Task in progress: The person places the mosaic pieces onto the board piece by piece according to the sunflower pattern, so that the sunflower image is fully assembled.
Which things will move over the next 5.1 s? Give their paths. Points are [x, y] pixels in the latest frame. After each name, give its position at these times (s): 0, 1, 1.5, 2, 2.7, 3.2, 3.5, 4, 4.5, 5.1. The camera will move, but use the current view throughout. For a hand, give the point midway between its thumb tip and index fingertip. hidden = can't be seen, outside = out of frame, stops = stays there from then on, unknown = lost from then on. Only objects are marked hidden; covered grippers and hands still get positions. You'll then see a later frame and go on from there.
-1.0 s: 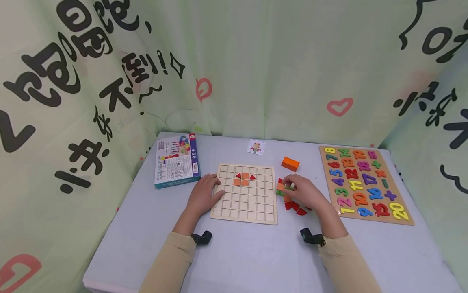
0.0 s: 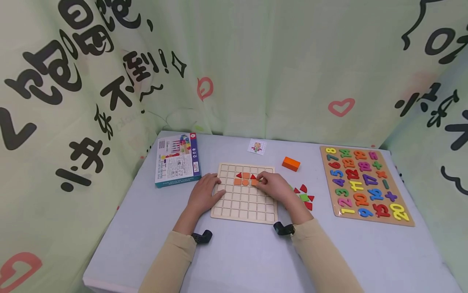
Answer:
red triangle tile: [297, 191] [297, 191] [297, 191] [297, 191] [297, 191] [296, 191] [298, 188] [298, 188] [290, 184] [261, 184]
right hand: [261, 182] [261, 182] [261, 182] [275, 179] [300, 184] [301, 190] [301, 190] [301, 189] [294, 187] [266, 184]

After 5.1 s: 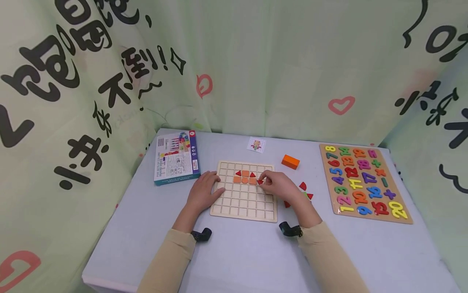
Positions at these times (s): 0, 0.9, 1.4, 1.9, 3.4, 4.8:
red triangle tile: [260, 182] [237, 186] stops
right hand: [266, 183] [244, 187] [243, 187] [243, 187] [296, 194] [295, 193]

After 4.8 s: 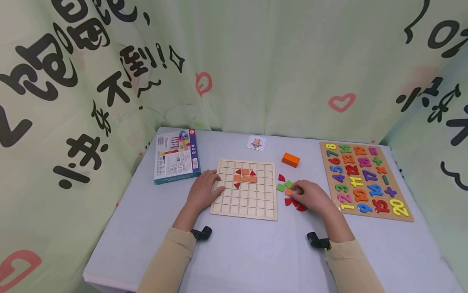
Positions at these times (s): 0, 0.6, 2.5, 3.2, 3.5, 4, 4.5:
orange square tile: [289, 192] [286, 190] [245, 186] stops
right hand: [295, 191] [292, 190] [252, 185] [268, 182] [288, 180] [311, 185] [315, 191]

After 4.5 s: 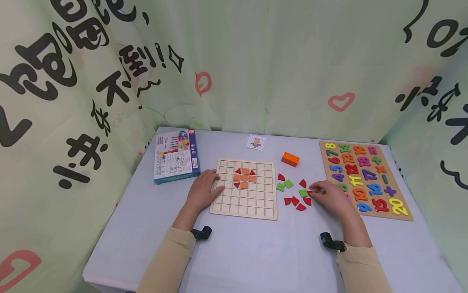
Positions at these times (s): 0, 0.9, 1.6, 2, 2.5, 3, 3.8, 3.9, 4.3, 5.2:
red triangle tile: [310, 193] [310, 192] [306, 188] [289, 186] [267, 184] [255, 184] [252, 185] stops
right hand: [314, 190] [314, 192] [308, 188] [293, 187] [272, 186] [260, 185] [257, 187] [257, 186] [258, 186] [293, 180]

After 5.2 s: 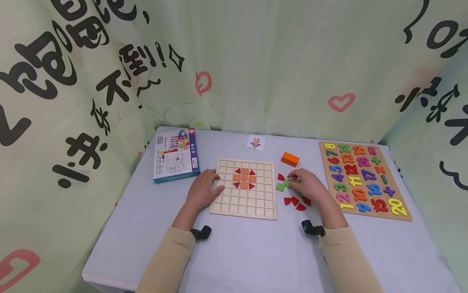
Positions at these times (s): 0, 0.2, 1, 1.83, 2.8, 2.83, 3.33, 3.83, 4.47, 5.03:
green square tile: [287, 184] [287, 184] [289, 185] [278, 182] [247, 189] [247, 189] [244, 192] stops
right hand: [293, 180] [294, 182] [295, 184] [284, 183] [255, 190] [254, 190] [252, 192] [252, 193] [251, 192] [275, 186]

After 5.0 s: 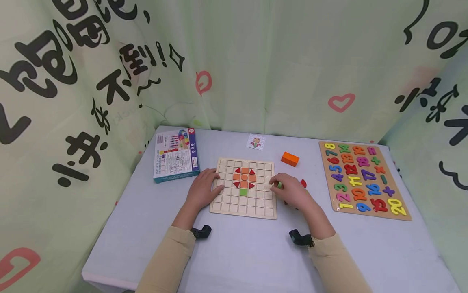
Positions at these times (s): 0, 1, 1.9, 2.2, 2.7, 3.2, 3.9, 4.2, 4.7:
green square tile: [303, 193] [303, 193] [303, 192] [302, 189] [284, 188] [254, 197] [244, 201] stops
right hand: [275, 186] [311, 190] [310, 191] [308, 189] [291, 189] [263, 198] [251, 200] stops

